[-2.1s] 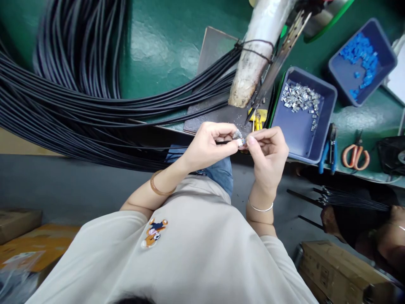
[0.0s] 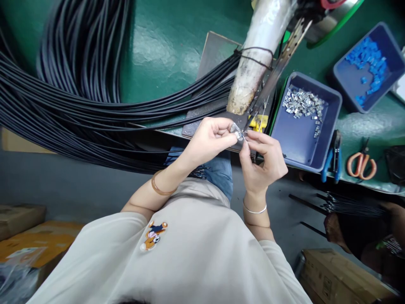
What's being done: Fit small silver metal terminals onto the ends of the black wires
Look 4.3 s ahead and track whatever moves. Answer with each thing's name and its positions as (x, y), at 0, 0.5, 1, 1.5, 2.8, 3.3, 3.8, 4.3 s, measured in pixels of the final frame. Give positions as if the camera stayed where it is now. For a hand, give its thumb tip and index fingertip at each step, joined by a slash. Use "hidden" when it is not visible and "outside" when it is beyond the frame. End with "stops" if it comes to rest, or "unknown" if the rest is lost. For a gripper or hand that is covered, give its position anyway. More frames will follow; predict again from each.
black cable: (171, 152) (172, 151) (172, 150) (173, 150) (170, 153) (166, 152) (164, 156) (169, 155)
small silver metal terminal: (244, 134) (244, 135) (245, 133) (246, 133) (243, 138) (243, 151) stops
left hand: (241, 137)/(232, 144) (240, 141)/(232, 146) (242, 139)/(235, 142) (242, 139)/(238, 140) (239, 139)/(232, 144) (236, 152)/(235, 155) stops
right hand: (244, 146)/(244, 145) (246, 143)/(244, 142) (246, 142)/(245, 141) (247, 142)/(246, 141) (247, 145)/(248, 147) (249, 144)/(253, 149) (251, 154)/(248, 148) (251, 156)/(250, 149)

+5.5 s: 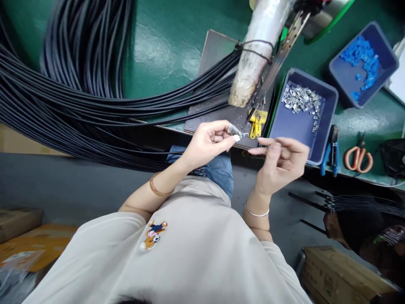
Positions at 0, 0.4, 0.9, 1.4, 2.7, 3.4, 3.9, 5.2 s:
black cable: (171, 152) (174, 150) (176, 148) (176, 146) (175, 146) (177, 144) (175, 147) (173, 147)
small silver metal terminal: (245, 135) (246, 129) (247, 126) (247, 124) (246, 127) (247, 124) (247, 136) (246, 129)
thin silver solder wire: hidden (248, 138) (249, 134) (250, 133) (249, 134) (248, 134) (270, 131) (247, 137)
left hand: (244, 140)/(237, 141) (245, 134)/(239, 135) (244, 132)/(240, 134) (243, 129)/(240, 132) (244, 130)/(241, 136) (242, 129)/(246, 129) (240, 139)/(232, 147) (245, 135)/(238, 138)
right hand: (273, 144)/(280, 138) (246, 144)/(250, 146) (249, 142)/(252, 143) (249, 140)/(254, 142) (247, 141)/(251, 143) (247, 140)/(250, 141) (269, 139)/(269, 138) (247, 144)/(249, 144)

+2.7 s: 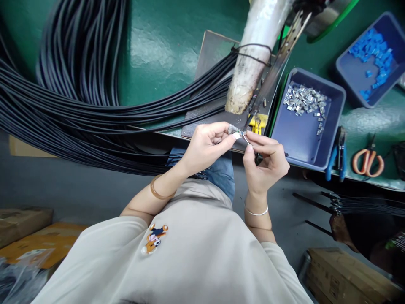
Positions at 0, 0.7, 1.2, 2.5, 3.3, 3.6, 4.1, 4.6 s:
small silver metal terminal: (244, 133) (245, 131) (245, 143) (244, 136) (246, 133) (245, 133) (247, 139) (245, 132)
thin silver solder wire: (247, 141) (246, 141) (269, 139) (246, 145) (247, 141) (247, 140) hidden hidden
left hand: (242, 137)/(239, 143) (240, 136)/(244, 136) (238, 146)/(230, 154) (243, 143)/(236, 145) (243, 134)/(236, 140) (242, 136)/(235, 141) (244, 143)/(238, 148) (244, 136)/(237, 138)
right hand: (246, 148)/(249, 150) (245, 147)/(249, 149) (268, 147)/(269, 145) (245, 151)/(248, 151) (247, 146)/(247, 146) (246, 147)/(248, 149) (250, 149)/(252, 149) (247, 144)/(247, 143)

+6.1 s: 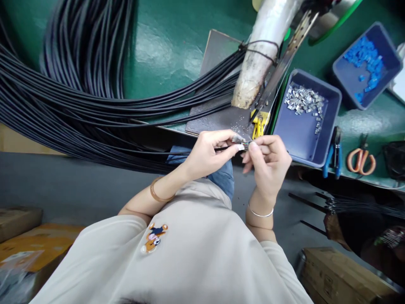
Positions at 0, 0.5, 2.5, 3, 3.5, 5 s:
black cable: hidden hidden (160, 122) outside (181, 167) (228, 175)
small silver metal terminal: (247, 145) (250, 132) hidden hidden hidden hidden
left hand: (242, 147)/(241, 148) (247, 134)/(246, 137) (215, 115)/(217, 114) (236, 99)/(239, 88) (243, 171)/(248, 171) (252, 187)/(239, 176)
right hand: (252, 144)/(252, 148) (252, 144)/(254, 144) (287, 158)/(289, 162) (305, 134)/(309, 137) (291, 118)/(293, 120) (297, 156)/(288, 157)

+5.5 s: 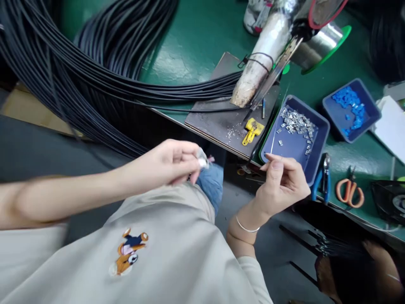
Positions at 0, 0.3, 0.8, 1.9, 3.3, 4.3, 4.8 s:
black cable: (184, 164) (194, 148) (207, 144) (184, 144) (172, 143) (170, 145) (166, 143)
left hand: (211, 165)/(199, 176) (220, 143)/(215, 147) (235, 146)/(225, 151) (236, 148)/(228, 154) (236, 167)/(225, 162) (233, 149)/(226, 150) (232, 163)/(225, 161)
right hand: (277, 157)/(267, 156) (236, 149)/(234, 145) (253, 139)/(249, 147) (241, 148)/(239, 154) (234, 155)/(233, 158) (240, 154)/(243, 146) (276, 155)/(273, 160)

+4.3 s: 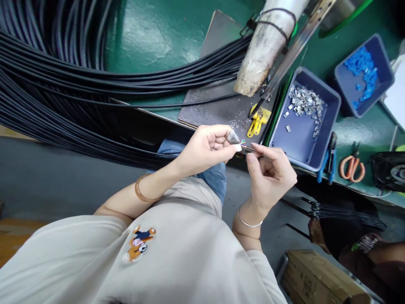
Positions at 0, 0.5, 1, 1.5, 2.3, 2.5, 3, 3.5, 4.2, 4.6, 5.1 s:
black cable: (168, 155) (163, 154) (172, 151) (170, 150) (169, 153) (172, 152) (166, 153) (167, 152) (168, 148) (169, 145) (168, 143)
small silver metal terminal: hidden hidden hidden hidden hidden hidden (287, 131) (255, 146) (250, 127) (250, 124) (251, 119)
thin silver solder wire: hidden hidden (291, 119) (286, 121) (274, 125) (309, 102) hidden hidden hidden hidden (252, 126)
left hand: (241, 150)/(233, 151) (242, 166)/(233, 165) (246, 145)/(242, 150) (245, 146)/(240, 146) (245, 154)/(237, 155) (249, 149)/(240, 153) (246, 141)/(239, 143) (248, 137)/(239, 143) (245, 129)/(238, 138) (243, 127)/(238, 136) (246, 121)/(240, 129)
right hand: (250, 154)/(253, 144) (293, 153)/(288, 158) (273, 143)/(275, 143) (258, 140)/(260, 135) (270, 151)/(273, 145) (320, 141)/(321, 146) (288, 129)/(291, 132) (267, 144)/(273, 153) (251, 139)/(252, 139) (248, 139)/(249, 137) (247, 137)/(248, 132)

